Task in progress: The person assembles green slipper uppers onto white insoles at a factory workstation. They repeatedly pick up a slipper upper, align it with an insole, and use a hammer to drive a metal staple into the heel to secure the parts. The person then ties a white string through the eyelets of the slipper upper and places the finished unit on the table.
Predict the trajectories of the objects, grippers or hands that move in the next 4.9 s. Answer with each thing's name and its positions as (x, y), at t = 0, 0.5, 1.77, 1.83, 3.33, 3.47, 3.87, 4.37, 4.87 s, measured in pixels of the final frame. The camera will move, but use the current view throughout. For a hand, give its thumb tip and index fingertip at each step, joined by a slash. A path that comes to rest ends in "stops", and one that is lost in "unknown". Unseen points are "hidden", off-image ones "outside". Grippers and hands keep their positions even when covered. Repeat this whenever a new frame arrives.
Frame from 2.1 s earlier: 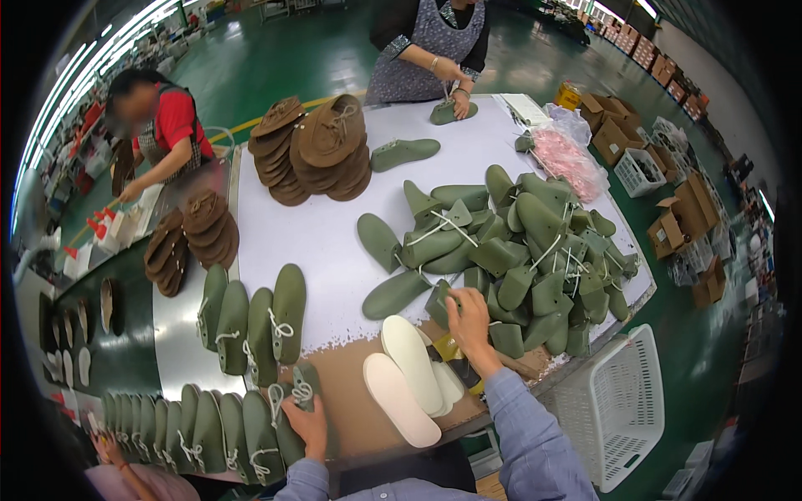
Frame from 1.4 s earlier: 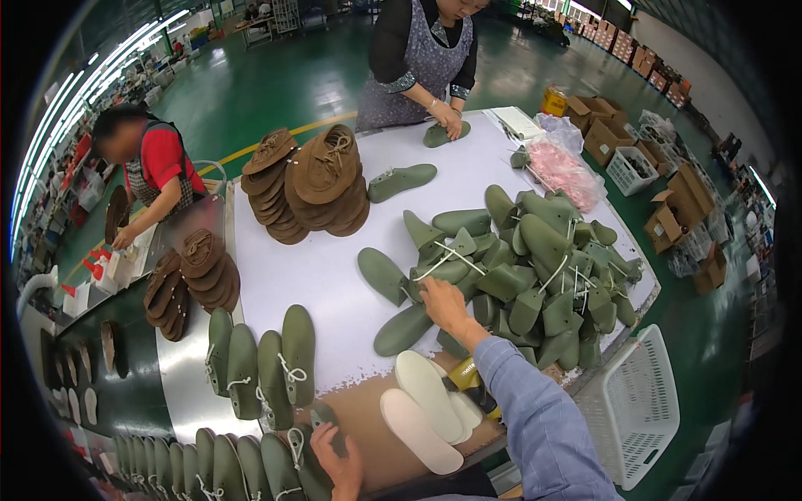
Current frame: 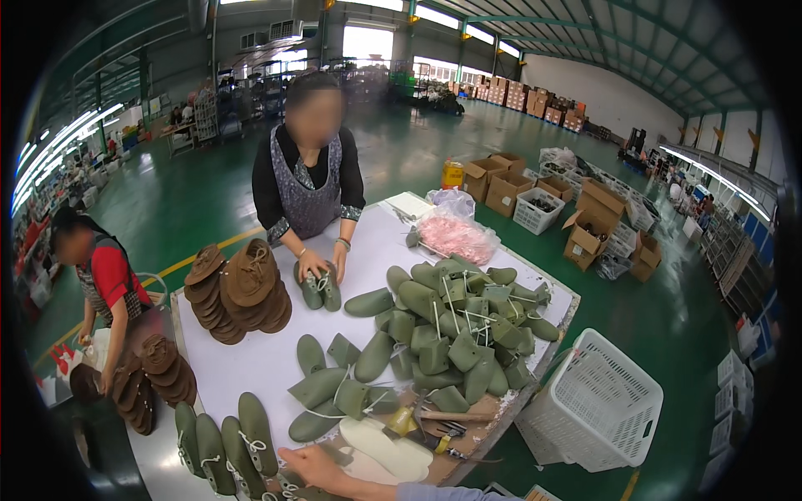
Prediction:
green shoe last with white cord: (188, 438) (188, 438) (188, 438) (188, 438) (153, 467) (147, 474) (156, 482) stops
green shoe last with white cord: (213, 453) (213, 453) (213, 453) (213, 453) (178, 476) (169, 476) (174, 481) stops
green shoe last with white cord: (241, 458) (241, 458) (241, 458) (241, 458) (241, 458) (241, 458) (232, 444) (190, 472) (190, 472)
green shoe last with white cord: (257, 433) (257, 433) (257, 433) (257, 433) (257, 433) (257, 433) (254, 422) (198, 449) (198, 449)
green two-piece shoe last with cord: (305, 486) outside (359, 500) outside outside outside outside outside (340, 499)
small metal threading tool: hidden hidden (370, 443) (359, 452) (385, 463) (380, 462) (358, 465) (335, 470) (309, 471)
left hand: outside/(317, 480) outside outside outside (182, 484)/(167, 491) (186, 478)/(166, 479) (261, 447)/(246, 450) (318, 498)/(298, 481) outside/(318, 488)
right hand: (277, 447)/(301, 471) (344, 468)/(342, 457) (360, 459)/(358, 456) (357, 460)/(353, 457) (382, 468)/(384, 463) (379, 465)/(380, 460) (358, 471)/(358, 464) (337, 479)/(332, 473) (315, 478)/(309, 481)

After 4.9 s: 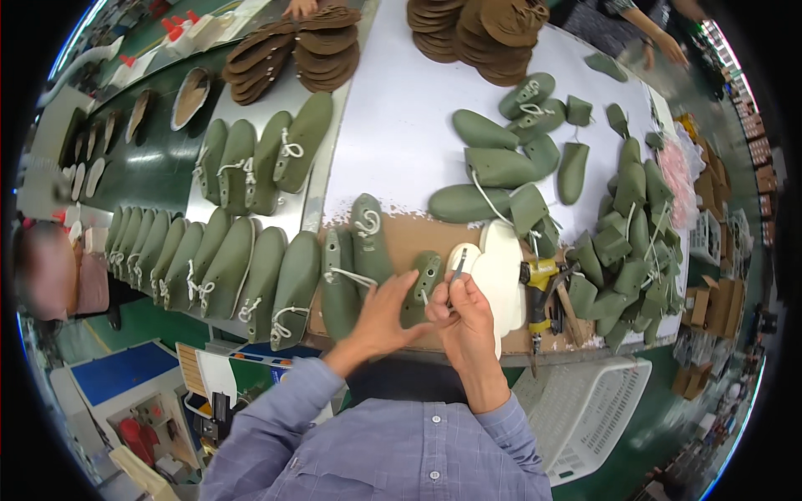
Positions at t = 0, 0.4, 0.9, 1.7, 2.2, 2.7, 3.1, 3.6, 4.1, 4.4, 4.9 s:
green two-piece shoe last with cord: (417, 298) (420, 308) (412, 330) (411, 349) (414, 346) (412, 352) (388, 366) stops
wooden-handled hammer: (565, 304) (565, 304) (565, 304) (565, 304) (565, 304) (565, 304) (565, 304) (565, 304) (568, 283) (535, 317) (444, 342)
small metal threading tool: (457, 267) (514, 285) (520, 239) (445, 306) (444, 271) (463, 267) (460, 349) (444, 362) (440, 340) (444, 346) (435, 342)
left hand: (424, 314)/(412, 273) (449, 325)/(427, 290) (439, 325)/(420, 311) (433, 320)/(428, 316) (420, 330)/(416, 327) (422, 332)/(415, 326) (471, 373)/(461, 362) (451, 373)/(449, 368) (440, 358)/(439, 358) (442, 361)/(441, 362) (434, 356)/(434, 358)
right hand: (458, 282)/(444, 278) (511, 296)/(502, 285) (504, 268)/(501, 266) (445, 302)/(441, 296) (457, 268)/(454, 271) (472, 281)/(463, 274) (466, 363)/(462, 357) (511, 338)/(510, 327) (574, 304)/(573, 281) (547, 348)/(540, 330) (469, 361)/(455, 346)

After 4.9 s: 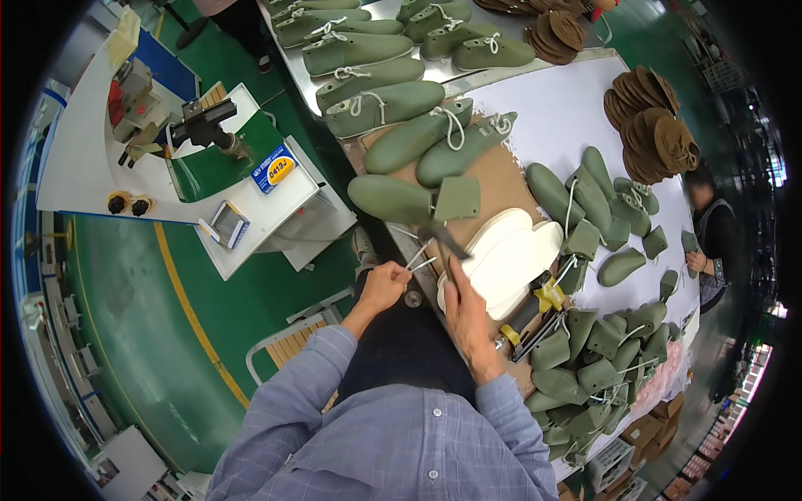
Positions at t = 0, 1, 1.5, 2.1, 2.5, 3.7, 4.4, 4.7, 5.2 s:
green two-piece shoe last with cord: (407, 200) (407, 200) (407, 200) (407, 200) (407, 200) (438, 195) (469, 184) (468, 184) (471, 160)
wooden-handled hammer: (447, 254) (449, 283) (459, 284) (533, 308) (543, 322) stops
small metal threading tool: (421, 264) (423, 266) (424, 267) (423, 266) (526, 258) hidden hidden hidden hidden
left hand: (408, 273)/(404, 276) (411, 275)/(406, 280) (412, 273)/(411, 281) (409, 273)/(408, 282) (486, 278)/(496, 237) (455, 201)/(451, 182) (461, 192)/(460, 180) (458, 191)/(456, 174) (465, 172)/(464, 162)
right hand: (450, 288)/(453, 266) (450, 317)/(455, 291) (459, 312)/(465, 290) (524, 336)/(536, 321) (528, 235)/(509, 223) (512, 259)/(513, 253) (507, 242)/(509, 240) (499, 238)/(506, 233) (501, 261)/(511, 264)

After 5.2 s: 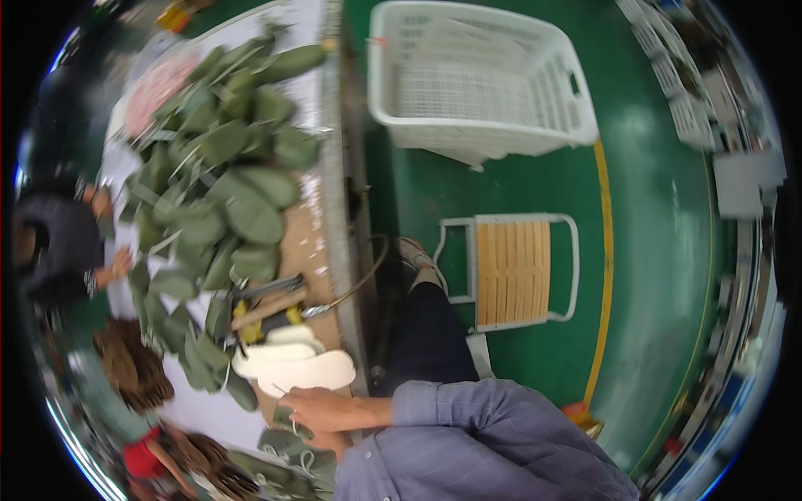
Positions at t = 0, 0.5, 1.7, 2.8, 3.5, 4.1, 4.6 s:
green two-piece shoe last with cord: (294, 421) hidden (314, 404) (331, 417) stops
left hand: (302, 417)/(300, 414) (284, 433)/(290, 430) (310, 397)/(310, 408) (328, 401)/(320, 413) stops
right hand: (293, 415)/(285, 401) (390, 264)/(387, 258) (315, 366)/(313, 359) (291, 408)/(287, 408) (291, 419)/(292, 416) (320, 388)/(314, 383) (303, 403)/(306, 401)

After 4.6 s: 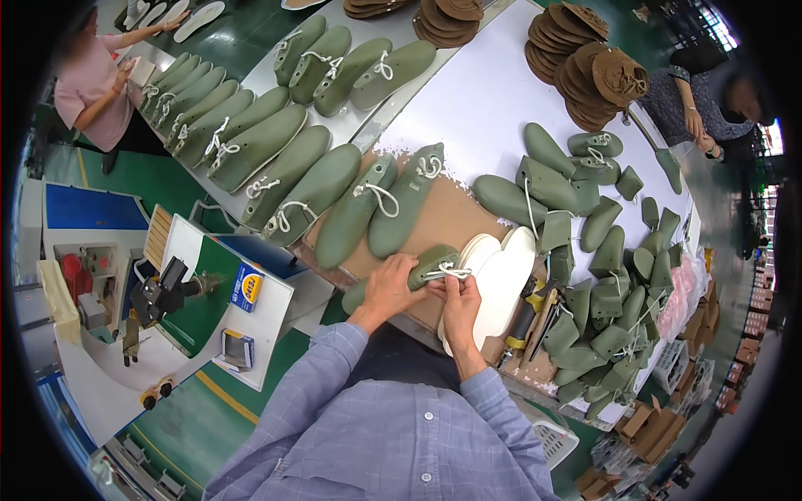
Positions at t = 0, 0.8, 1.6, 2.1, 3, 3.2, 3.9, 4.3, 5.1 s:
green shoe last with looped cord: (356, 210) (356, 210) (356, 210) (356, 210) (356, 210) (364, 199) (394, 190) (446, 145) (446, 145)
blue-green shoe last with knotted cord: (405, 200) (405, 200) (405, 200) (405, 200) (405, 200) (405, 200) (419, 221) (407, 212) (423, 202)
green two-piece shoe last with cord: (403, 278) (405, 277) (404, 275) (402, 278) (414, 279) (403, 284) (403, 284) (403, 284) (386, 221)
wooden-handled hammer: (539, 326) (543, 314) (505, 274) (481, 278) (541, 311) (532, 319) stops
left hand: (427, 288)/(413, 262) (421, 285)/(414, 263) (423, 289)/(414, 264) (422, 287)/(414, 262) (431, 271)/(418, 240) (385, 218)/(361, 182) (413, 199)/(410, 168) (460, 204)/(457, 167) (369, 230)/(383, 209)
right hand: (448, 274)/(444, 272) (530, 329)/(547, 319) (484, 316)/(493, 289) (485, 317)/(494, 288) (526, 322)/(539, 309) (474, 267)/(488, 244) (446, 223)/(442, 196) (431, 239)/(438, 210) (413, 236)/(440, 218)

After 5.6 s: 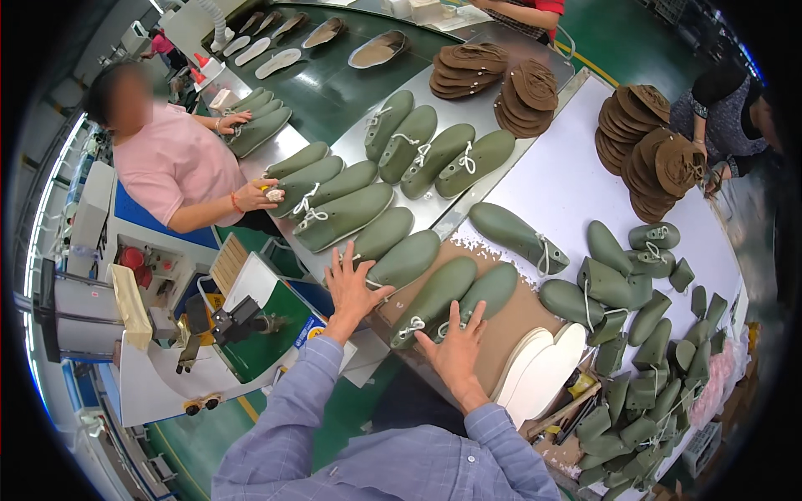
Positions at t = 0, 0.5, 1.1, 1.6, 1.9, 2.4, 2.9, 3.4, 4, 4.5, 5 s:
green shoe last with white cord: (401, 262) (388, 248) (347, 213) (331, 200) stops
green shoe last with white cord: (378, 238) (365, 225) (332, 186) (310, 185) stops
green shoe last with looped cord: (518, 238) (518, 238) (518, 238) (518, 238) (518, 238) (495, 234) (537, 255) (525, 260) stops
blue-green shoe last with knotted cord: (480, 301) (481, 299) (481, 298) (478, 298) (439, 273) (427, 264) stops
green two-piece shoe last with cord: (434, 302) (434, 302) (434, 302) (435, 294) (406, 266) (385, 265) stops
green shoe last front with cord: (606, 284) (606, 284) (606, 284) (606, 284) (606, 284) (606, 284) (606, 284) (504, 341) (456, 316) (442, 312) (441, 333)
green shoe last heel piece: (606, 327) (606, 327) (606, 327) (606, 327) (606, 327) (606, 327) (610, 326) (535, 332) (469, 352) (467, 354) (504, 345)
left hand: (388, 289)/(369, 263) (376, 271)/(357, 253) (335, 226)/(316, 211) (419, 280)/(405, 252) (425, 309)/(414, 281) (475, 282)/(470, 248) (521, 284)/(535, 255) (505, 358)/(532, 327) (453, 330)/(458, 300) (466, 364)/(476, 328) (482, 356)/(493, 336)
right hand: (421, 336)/(457, 303) (429, 334)/(453, 306) (426, 333)/(450, 305) (428, 332)/(449, 300) (459, 297)/(464, 273) (499, 278)/(509, 272) (585, 301)/(590, 299) (525, 347)/(522, 347) (479, 368)/(497, 366) (480, 356)/(484, 353) (516, 373)/(519, 358)

